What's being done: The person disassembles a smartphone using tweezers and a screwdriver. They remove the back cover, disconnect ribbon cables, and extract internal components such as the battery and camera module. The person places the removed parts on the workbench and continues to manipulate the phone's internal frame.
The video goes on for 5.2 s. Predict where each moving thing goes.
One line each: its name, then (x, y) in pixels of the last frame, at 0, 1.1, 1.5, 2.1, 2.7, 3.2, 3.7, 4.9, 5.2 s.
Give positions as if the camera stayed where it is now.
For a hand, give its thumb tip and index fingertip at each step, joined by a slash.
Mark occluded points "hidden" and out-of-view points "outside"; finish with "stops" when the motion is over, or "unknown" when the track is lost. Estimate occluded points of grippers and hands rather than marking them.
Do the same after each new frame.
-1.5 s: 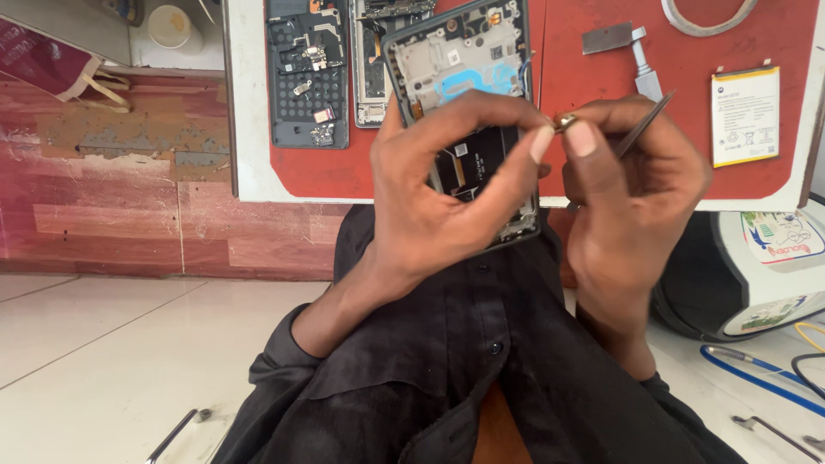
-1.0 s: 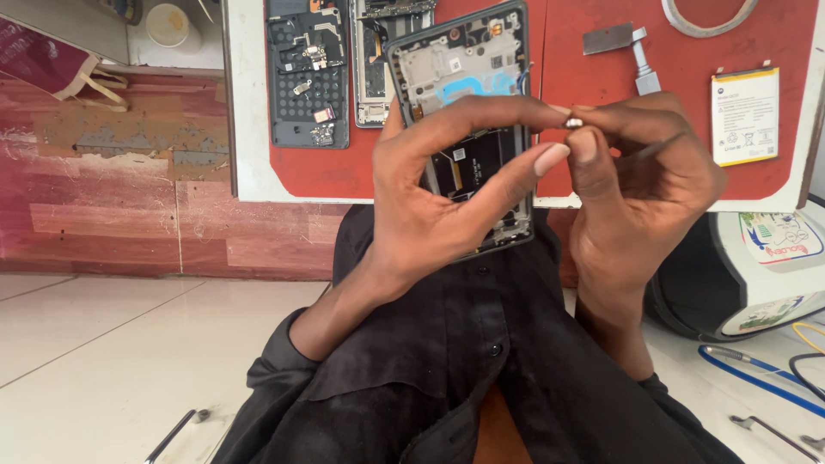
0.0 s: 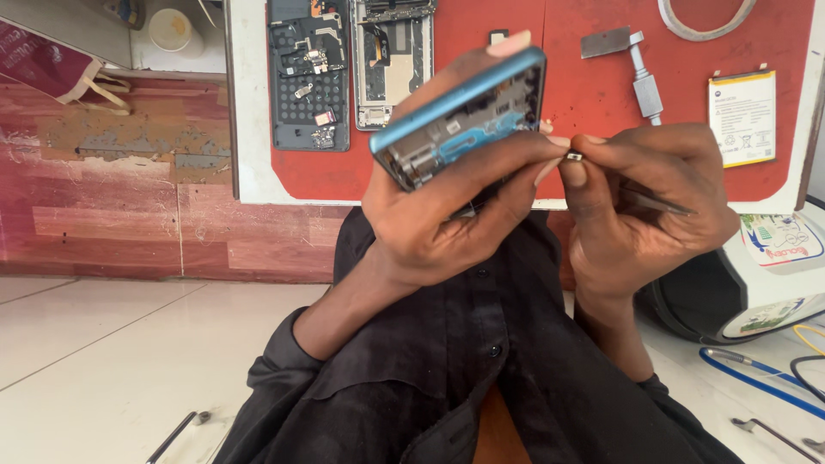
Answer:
blue smartphone frame: (467, 135) (440, 147) (427, 139) (387, 127) (421, 104) (431, 109) (460, 108) (490, 142) (488, 142)
metal tweezers: (651, 200) (646, 212) (603, 166) (555, 116) (574, 161) (582, 174) (585, 182) (616, 155) (606, 115)
small round vibration motor: (574, 156) (571, 163) (574, 113) (484, 101) hidden hidden hidden hidden hidden
left hand: (551, 165)/(548, 138) (542, 176)/(531, 136) (487, 135)/(475, 87) (383, 110)/(281, 51) (330, 59)/(426, 32) (337, 77)/(437, 32) (361, 62)/(469, 44) (467, 101)/(502, 58) (486, 113)/(491, 51)
right hand: (572, 149)/(595, 145) (570, 163)/(588, 160) (576, 122)/(600, 116) (496, 121)/(515, 89) (564, 162)/(569, 136) (567, 165)/(590, 166) (572, 179)/(594, 171) (594, 135)/(625, 130) (588, 107)/(616, 96)

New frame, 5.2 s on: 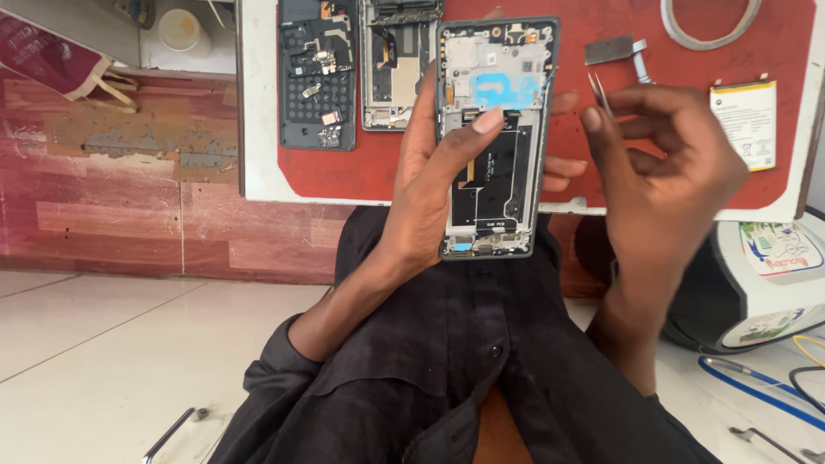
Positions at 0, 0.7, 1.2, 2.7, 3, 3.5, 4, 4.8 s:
blue smartphone frame: (494, 142) (476, 140) (493, 149) (482, 139) (479, 137) (484, 136) (481, 130) (409, 125)
metal tweezers: (608, 119) (574, 123) stops
black ribbon cable: (499, 170) (499, 170) (496, 173) (522, 219) (552, 234) (561, 237) (607, 225) (520, 62)
left hand: (493, 113)/(498, 53) (480, 100)/(474, 53) (461, 109)/(467, 64) (432, 96)/(455, 56) (432, 89)/(477, 55) (437, 116)/(430, 63) (438, 107)/(454, 38) (345, 103)/(407, 58)
right hand: (592, 110)/(619, 100) (544, 137)/(566, 114) (518, 123)/(521, 119) (488, 192)/(510, 183) (511, 222)/(532, 201) (527, 229)/(539, 204) (629, 221)/(619, 195) (561, 81)/(593, 38)

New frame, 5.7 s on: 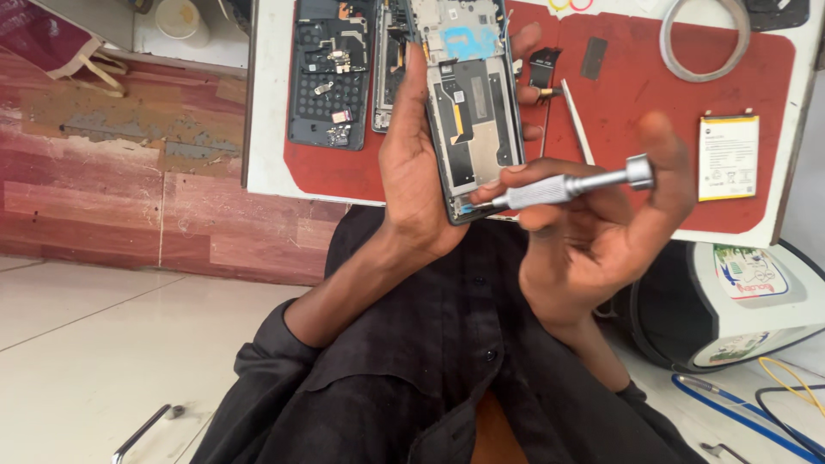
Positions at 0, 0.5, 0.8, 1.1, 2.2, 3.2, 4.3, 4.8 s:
blue smartphone frame: (469, 103) (461, 103) (460, 102) (460, 106) (453, 105) (85, 110) (309, 66) (378, 70)
silver precision screwdriver: (557, 189) (539, 184) (539, 183) (524, 209) (518, 197) (399, 42) (469, 139) (528, 190)
left hand: (400, 61)/(498, 43) (397, 64)/(486, 52) (404, 73)/(479, 46) (409, 78)/(473, 45) (391, 72)/(465, 34) outside/(3, 49) (219, 64)/outside (273, 85)/outside
right hand: (528, 220)/(653, 134) (511, 216)/(620, 138) (509, 215)/(614, 135) (497, 247)/(573, 175) (553, 192)/(590, 147) (387, 42)/(385, 35) (465, 145)/(501, 90) (511, 200)/(609, 147)

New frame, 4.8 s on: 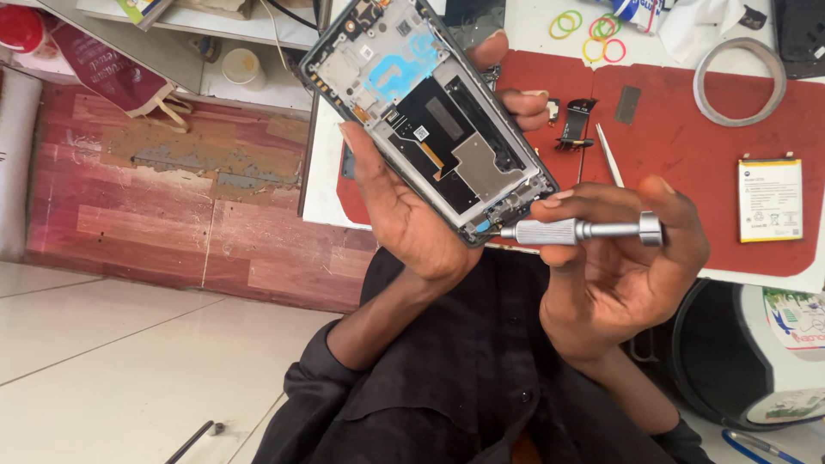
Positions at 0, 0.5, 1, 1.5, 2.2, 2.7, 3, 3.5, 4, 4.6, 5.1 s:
blue smartphone frame: (432, 122) (446, 129) (435, 128) (418, 138) (431, 142) (440, 143) (451, 146) (454, 145) (463, 141) (467, 143) (584, 129)
silver precision screwdriver: (567, 232) (571, 219) (657, 216) (581, 234) (609, 213) (651, 198) (661, 196) (627, 198) (622, 205) (632, 200) (665, 224)
thin purple and white antenna wires: hidden hidden hidden hidden (527, 189) (560, 170) (571, 174) (545, 219) (540, 214) (571, 187) (622, 203)
left hand: (340, 134)/(452, 55) (356, 141)/(477, 91) (355, 142)/(447, 88) (368, 201)/(418, 103) (391, 192)/(433, 108) (392, 183)/(443, 108) (399, 178)/(467, 117) (405, 179)/(472, 118) (419, 178)/(446, 105) (406, 163)/(490, 117) (609, 168)/(577, 85)
right hand: (551, 242)/(647, 196) (552, 231)/(635, 182) (653, 235)/(750, 169) (484, 253)/(505, 212) (552, 191)/(557, 193) (602, 173)/(606, 178) (611, 170)/(619, 175) (542, 184)/(565, 161) (526, 191)/(548, 168) (542, 187)/(560, 184) (584, 211)/(603, 213)

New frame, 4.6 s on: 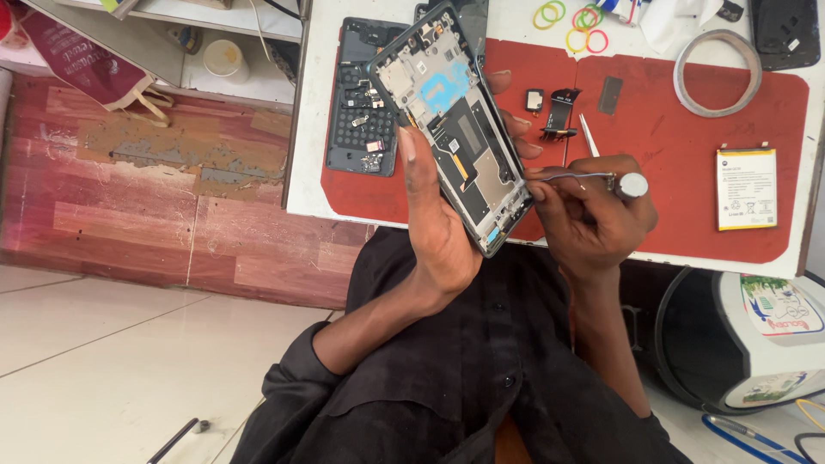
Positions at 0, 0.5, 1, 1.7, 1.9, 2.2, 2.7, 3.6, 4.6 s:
blue smartphone frame: (456, 131) (573, 118) (656, 145) (530, 149) (526, 158) (530, 166) (495, 168) (513, 167) (559, 193)
silver precision screwdriver: (621, 191) (652, 214) (673, 219) (674, 196) (722, 175) (771, 154) (803, 135) (811, 181) (731, 167)
thin purple and white antenna wires: (561, 178) (610, 193) (617, 183) (630, 162) (674, 133) (725, 96) (729, 81) (659, 116) (659, 116)
left hand: (394, 152)/(480, 106) (599, 156)/(567, 74) (658, 224)/(617, 121) (523, 144)/(564, 141) (518, 147)/(565, 140) (517, 155)/(560, 144) (476, 146)/(526, 143) (468, 139)/(556, 147) (471, 151)/(602, 175)
right hand: (532, 178)/(550, 175) (574, 202)/(593, 204) (591, 200)/(617, 175) (596, 162)/(610, 186) (654, 136)/(653, 154) (718, 97)/(709, 112) (715, 87)/(726, 106) (716, 155)/(728, 143) (697, 164)/(781, 115)

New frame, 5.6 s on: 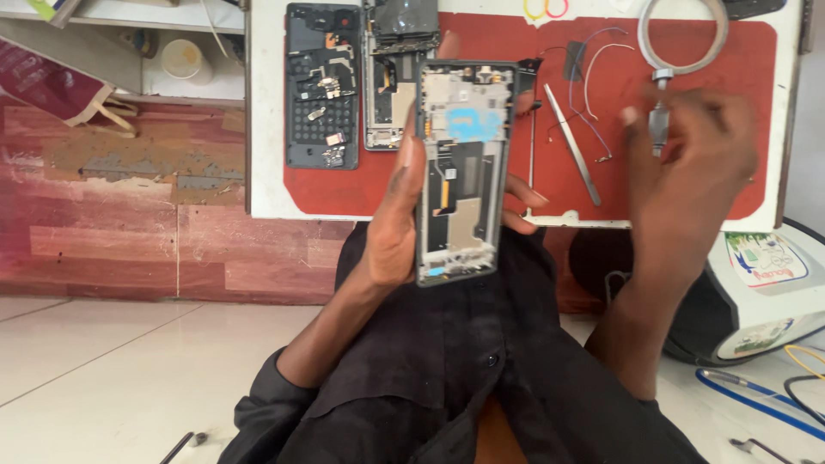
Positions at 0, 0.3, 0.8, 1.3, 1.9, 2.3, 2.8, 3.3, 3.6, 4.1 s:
blue smartphone frame: (464, 171) (465, 173) (465, 180) (472, 201) (482, 205) (483, 204) stops
metal tweezers: (574, 144) (578, 134) (558, 214) (606, 185) (556, 159) (553, 155) (556, 156) (543, 153) (535, 153) (530, 154)
left hand: (408, 158)/(435, 73) (409, 142)/(439, 64) (399, 130)/(450, 63) (397, 147)/(464, 74) (429, 179)/(465, 94) (433, 176)/(464, 96) (448, 175)/(476, 97) (451, 185)/(472, 107) (444, 191)/(463, 114) (448, 196)/(458, 116)
right hand: (626, 122)/(654, 98) (573, 143)/(588, 136) (560, 219)/(563, 205) (612, 197)/(626, 183) (562, 173)/(575, 155) (557, 172)/(569, 154) (546, 159)/(564, 143) (539, 167)/(561, 158) (530, 168)/(552, 158) (532, 171)/(555, 158)

